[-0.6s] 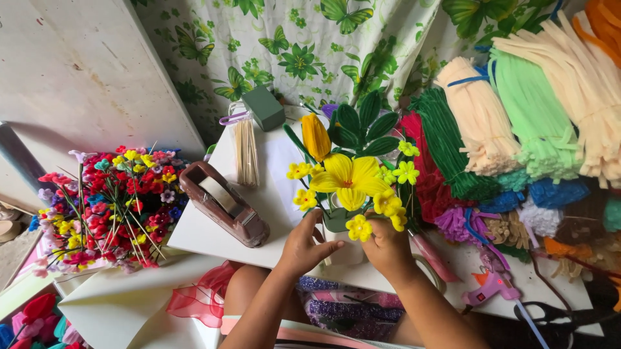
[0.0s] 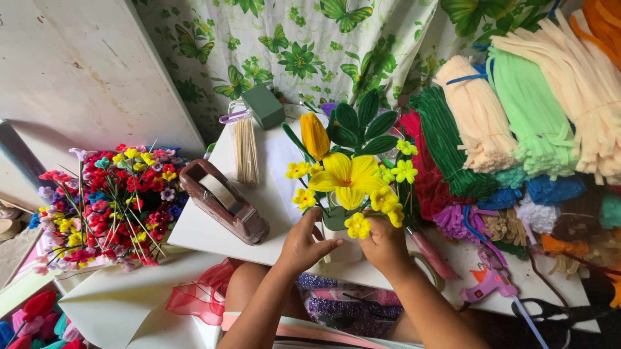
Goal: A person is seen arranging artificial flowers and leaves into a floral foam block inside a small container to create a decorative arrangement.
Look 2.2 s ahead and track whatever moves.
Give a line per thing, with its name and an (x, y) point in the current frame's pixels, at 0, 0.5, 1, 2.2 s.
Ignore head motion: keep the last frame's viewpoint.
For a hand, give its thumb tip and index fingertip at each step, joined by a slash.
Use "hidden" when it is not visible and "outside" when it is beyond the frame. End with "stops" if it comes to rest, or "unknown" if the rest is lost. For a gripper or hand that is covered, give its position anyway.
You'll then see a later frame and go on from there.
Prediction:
left hand: (341, 242)/(320, 212) (337, 242)/(321, 214) (341, 245)/(323, 217) (337, 250)/(320, 240)
right hand: (357, 222)/(359, 227) (350, 228)/(354, 230) (358, 229)/(350, 219) (371, 243)/(366, 227)

